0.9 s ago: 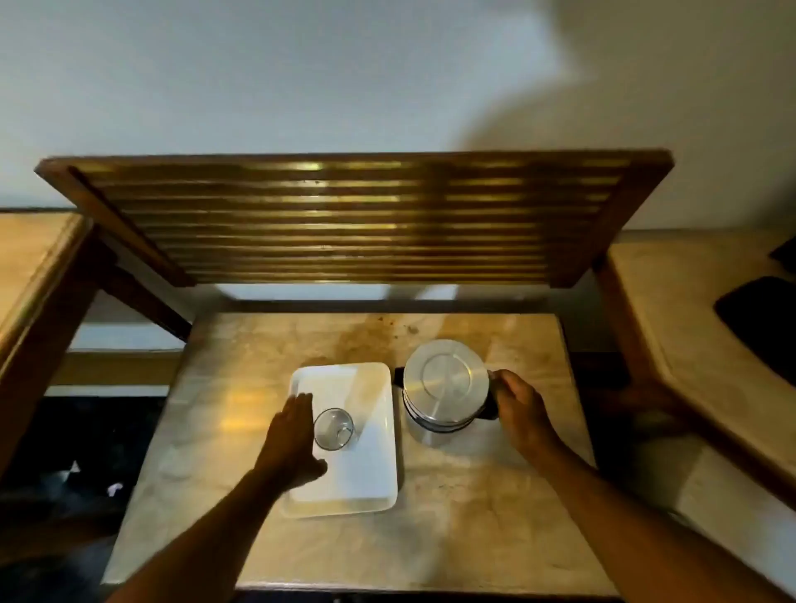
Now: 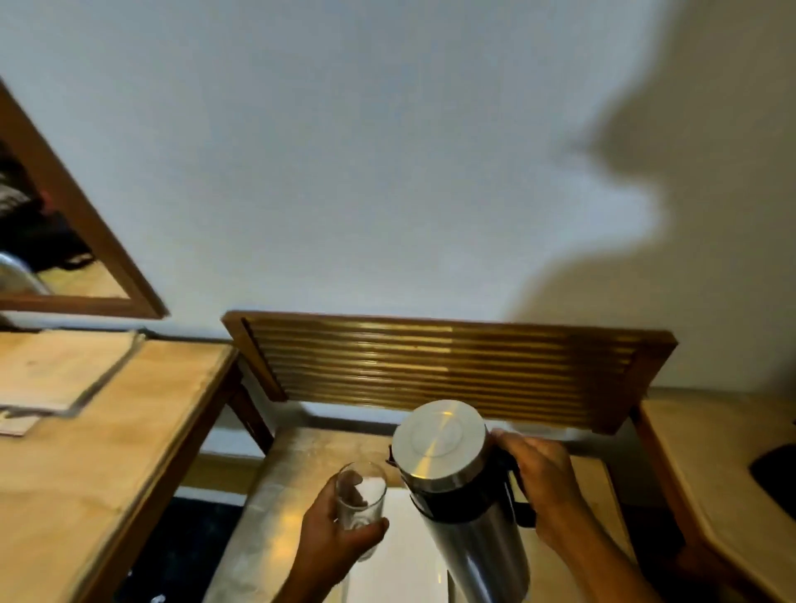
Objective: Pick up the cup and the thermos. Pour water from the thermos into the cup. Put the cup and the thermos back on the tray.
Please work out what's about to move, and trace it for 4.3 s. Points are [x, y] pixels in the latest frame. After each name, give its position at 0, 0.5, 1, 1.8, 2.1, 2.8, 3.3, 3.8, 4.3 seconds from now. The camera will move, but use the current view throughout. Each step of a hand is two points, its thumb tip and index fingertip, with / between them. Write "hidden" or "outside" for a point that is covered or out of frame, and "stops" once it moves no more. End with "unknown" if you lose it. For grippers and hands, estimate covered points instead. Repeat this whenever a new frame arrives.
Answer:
clear drinking glass: [361, 506] [296, 397] [304, 374] [305, 349] [305, 344] [301, 312] [313, 261] [373, 470] [402, 529]
steel thermos with blue band: [463, 504] [532, 334] [647, 107] hidden hidden hidden [561, 179] [485, 464] [496, 502]
left hand: [385, 532]/[363, 488] [339, 443]/[314, 364] [358, 418]/[329, 322] [356, 388]/[329, 277] [359, 382]/[322, 265] [363, 346]/[320, 232] [361, 288]/[335, 215] [395, 505]/[376, 462] [423, 557]/[402, 520]
right hand: [490, 433]/[493, 460] [428, 114]/[480, 176] outside outside outside outside outside/[675, 3] [545, 441]/[534, 449] [544, 498]/[542, 515]

